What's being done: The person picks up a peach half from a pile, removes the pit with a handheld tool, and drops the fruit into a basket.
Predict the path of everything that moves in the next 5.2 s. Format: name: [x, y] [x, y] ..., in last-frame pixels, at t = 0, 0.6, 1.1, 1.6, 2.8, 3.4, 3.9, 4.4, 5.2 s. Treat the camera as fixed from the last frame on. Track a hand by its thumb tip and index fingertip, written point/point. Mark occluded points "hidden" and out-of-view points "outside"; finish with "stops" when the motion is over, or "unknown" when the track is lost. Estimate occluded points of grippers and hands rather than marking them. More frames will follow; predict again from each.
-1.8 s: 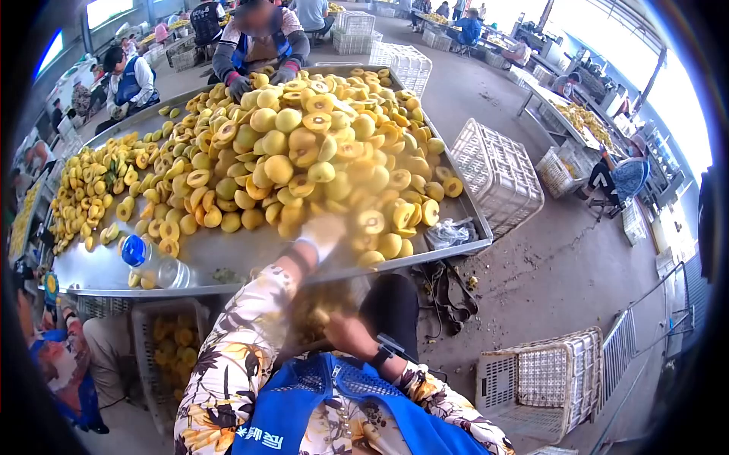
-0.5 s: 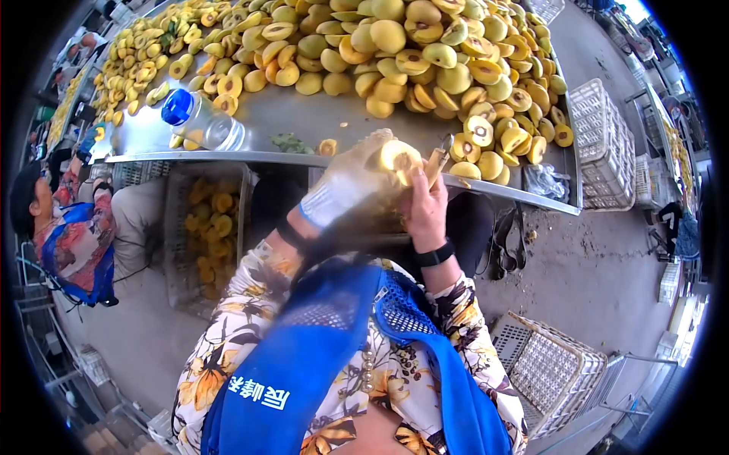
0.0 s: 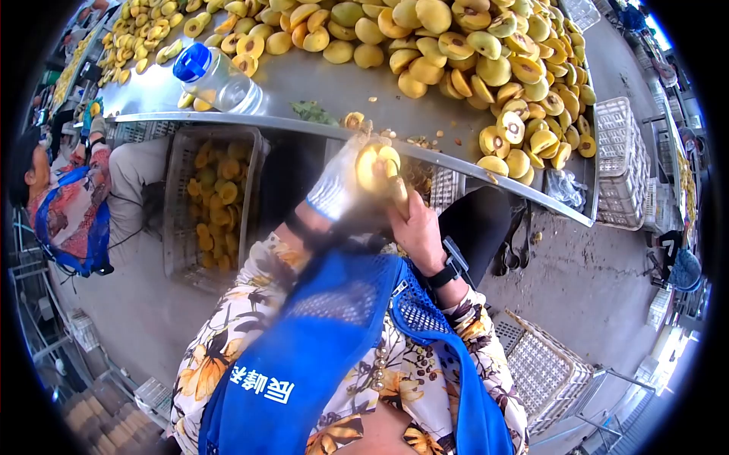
wooden-handled pitting tool: [396, 185] [381, 203] [380, 202] [376, 204] [345, 200] [398, 188] [365, 194] [356, 192] [320, 175]
yellow peach half: [377, 167] [368, 186] [376, 175] [380, 176] [353, 172] [192, 213] hidden hidden hidden
left hand: [364, 130]/[385, 139] [374, 166]/[383, 170] [370, 151]/[380, 152] [380, 152]/[388, 160] [349, 144]/[353, 150] [173, 181]/[164, 191] [281, 169]/[282, 167] [279, 197]/[283, 195] [256, 210]/[262, 209]
right hand: [390, 208]/[400, 198] [381, 228]/[390, 219] [366, 219]/[369, 216] [360, 222]/[361, 218] [339, 230]/[335, 224] [384, 205]/[399, 206] [360, 209]/[369, 200] [351, 202]/[360, 196] [315, 190]/[324, 181]

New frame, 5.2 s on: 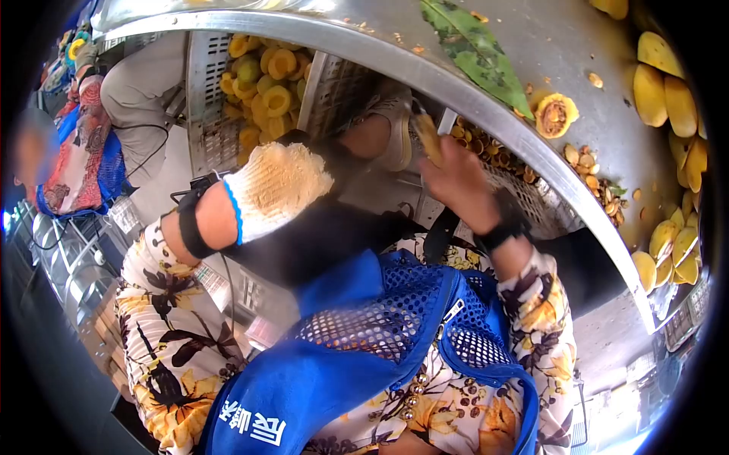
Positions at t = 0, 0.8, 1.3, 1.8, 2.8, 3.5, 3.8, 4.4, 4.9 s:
wooden-handled pitting tool: [427, 134] [406, 89] [395, 68] [414, 167] [548, 358] [574, 348] [614, 355] [562, 328] [543, 302]
yellow peach half: hidden hidden hidden hidden hidden [673, 106] [679, 320] [585, 299] [574, 341]
left hand: [302, 190]/[314, 185] [309, 195]/[324, 177] [298, 192]/[320, 174] [243, 137]/[239, 115] [646, 115]/[644, 85] [644, 125]/[644, 102] unknown
right hand: [413, 160]/[432, 145] [366, 125]/[374, 129] [382, 84]/[397, 91] [393, 204]/[422, 187] [525, 373]/[532, 360] [551, 361]/[559, 346] [583, 378]/[609, 343] [535, 346]/[552, 340] [511, 321]/[517, 308]

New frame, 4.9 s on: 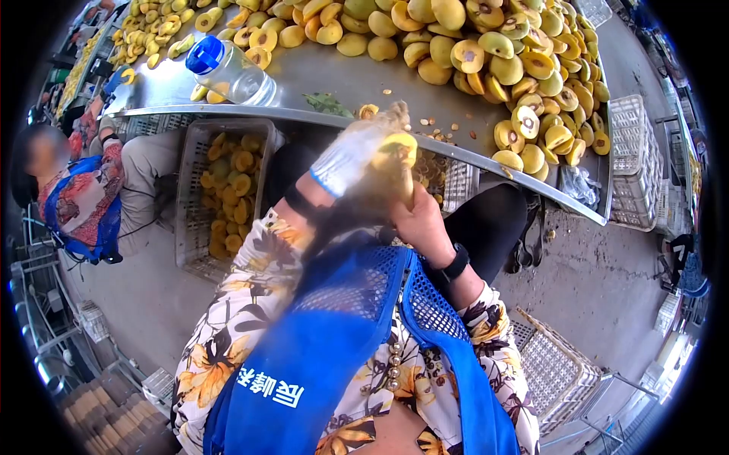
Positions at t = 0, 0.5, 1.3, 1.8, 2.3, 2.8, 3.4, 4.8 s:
wooden-handled pitting tool: [406, 182] [398, 188] [402, 185] [403, 184] [402, 188] [471, 195] [457, 141] [398, 174]
yellow peach half: [467, 56] [467, 56] [467, 56] [467, 56] [467, 56] [449, 87] [420, 137] [403, 142]
left hand: [399, 128]/[407, 129] [403, 129]/[406, 141] [407, 122]/[418, 135] [409, 122]/[415, 141] [371, 72]/[358, 52] [483, 70]/[490, 66] [416, 136]/[419, 122] [399, 120]/[406, 119]
right hand: [394, 201]/[399, 200] [382, 205]/[381, 206] [389, 213]/[385, 204] [392, 217]/[385, 207] [397, 209]/[406, 205] [455, 208]/[459, 195] [429, 146]/[433, 133] [387, 189]/[393, 178]

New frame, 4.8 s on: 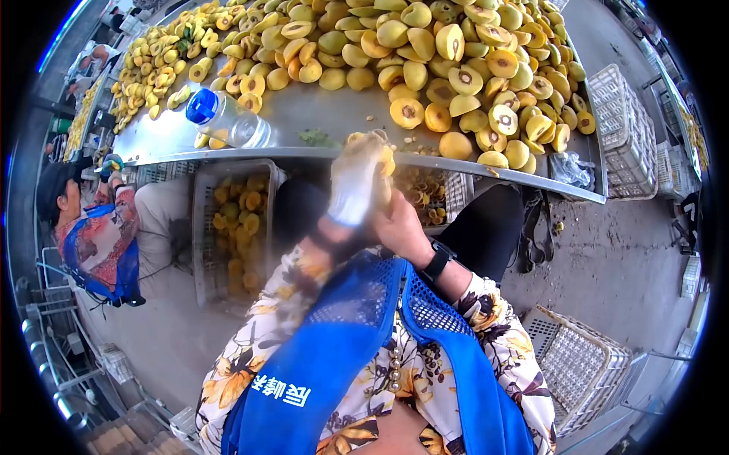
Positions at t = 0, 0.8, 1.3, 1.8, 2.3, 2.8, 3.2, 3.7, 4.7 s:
wooden-handled pitting tool: [385, 191] [377, 190] [380, 199] [377, 201] [373, 202] [390, 199] [440, 190] [416, 144] [389, 186]
yellow peach half: [385, 162] [379, 167] [388, 173] [384, 174] [380, 177] hidden hidden hidden hidden
yellow peach half: [407, 113] [407, 113] [407, 113] [407, 113] [407, 113] [407, 113] [402, 94] [384, 154] [385, 157]
left hand: [376, 142]/[384, 140] [369, 142]/[378, 147] [382, 151]/[389, 160] [377, 161]/[383, 158] [379, 161]/[385, 159] [268, 146]/[253, 140] [424, 115]/[418, 110] [373, 138]/[370, 125] [369, 141]/[375, 135]
right hand: [377, 206]/[382, 195] [364, 212]/[368, 211] [367, 224]/[370, 216] [363, 224]/[364, 217] [368, 221]/[362, 217] [380, 218]/[382, 219] [423, 205]/[424, 200] [402, 160]/[394, 160] [384, 213]/[392, 202]

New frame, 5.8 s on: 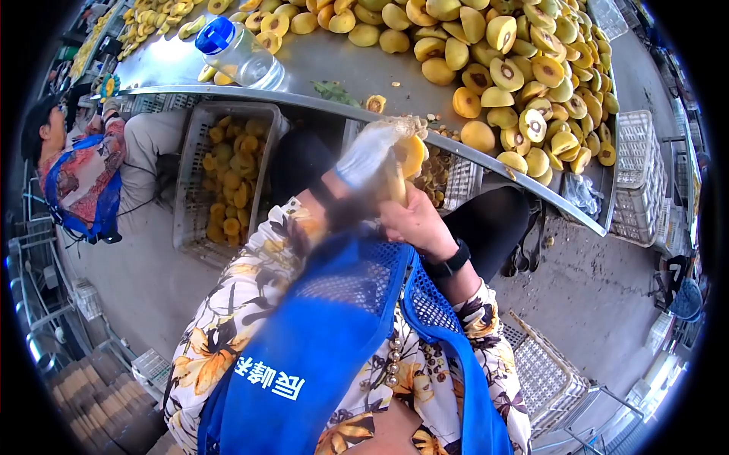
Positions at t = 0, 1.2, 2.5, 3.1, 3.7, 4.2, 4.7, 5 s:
wooden-handled pitting tool: [396, 184] [500, 165] [419, 164] [458, 181] [496, 162] [442, 153] [423, 176] [427, 171]
yellow peach half: [466, 102] [472, 112] [424, 145] hidden hidden hidden hidden hidden
yellow peach half: [477, 135] [477, 135] [477, 135] [477, 135] [433, 122] [411, 139] [416, 149] [423, 141]
left hand: [406, 125]/[420, 127] [482, 115]/[472, 93] [417, 109]/[430, 128] [479, 127]/[466, 113] [438, 105]/[439, 107] [417, 127]/[422, 119] [428, 139]/[434, 137] [420, 103]/[441, 128]
right hand: [381, 206]/[378, 196] [480, 170]/[495, 160] [424, 181]/[410, 196] [443, 189]/[441, 188] [471, 171]/[483, 155] [429, 166]/[440, 158] [418, 195]/[427, 186] [408, 192]/[410, 191]

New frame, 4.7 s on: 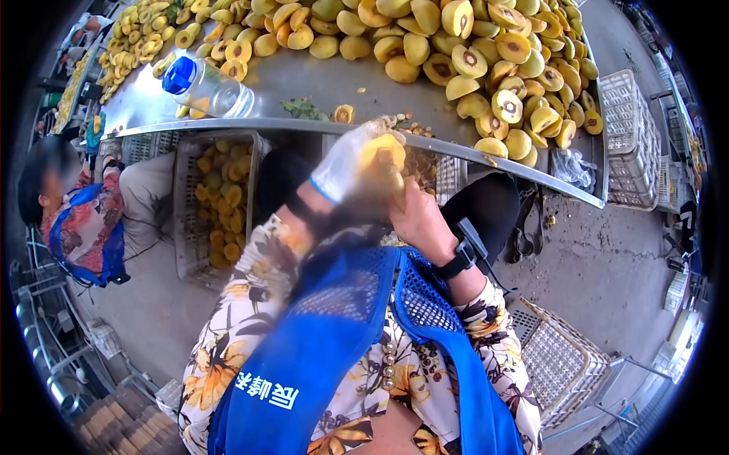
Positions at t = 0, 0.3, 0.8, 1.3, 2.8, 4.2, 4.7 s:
wooden-handled pitting tool: [394, 180] [398, 174] [392, 189] [401, 184] [434, 139] [372, 195] [379, 185]
yellow peach half: [383, 155] [385, 146] [397, 158] [313, 133] hidden hidden hidden
yellow peach half: [468, 60] [468, 60] [468, 60] [468, 60] [390, 146] [366, 178] [381, 155]
left hand: [390, 144]/[399, 140] [372, 110]/[402, 129] [398, 149]/[397, 135] [298, 109]/[321, 124] [384, 127]/[394, 126] [374, 159]/[388, 153] [379, 148]/[381, 126]
right hand: [392, 200]/[400, 189] [380, 199]/[383, 197] [374, 206]/[377, 204] [387, 219]/[381, 213] [408, 155]/[425, 136] [373, 219]/[374, 207] [369, 206]/[369, 199]

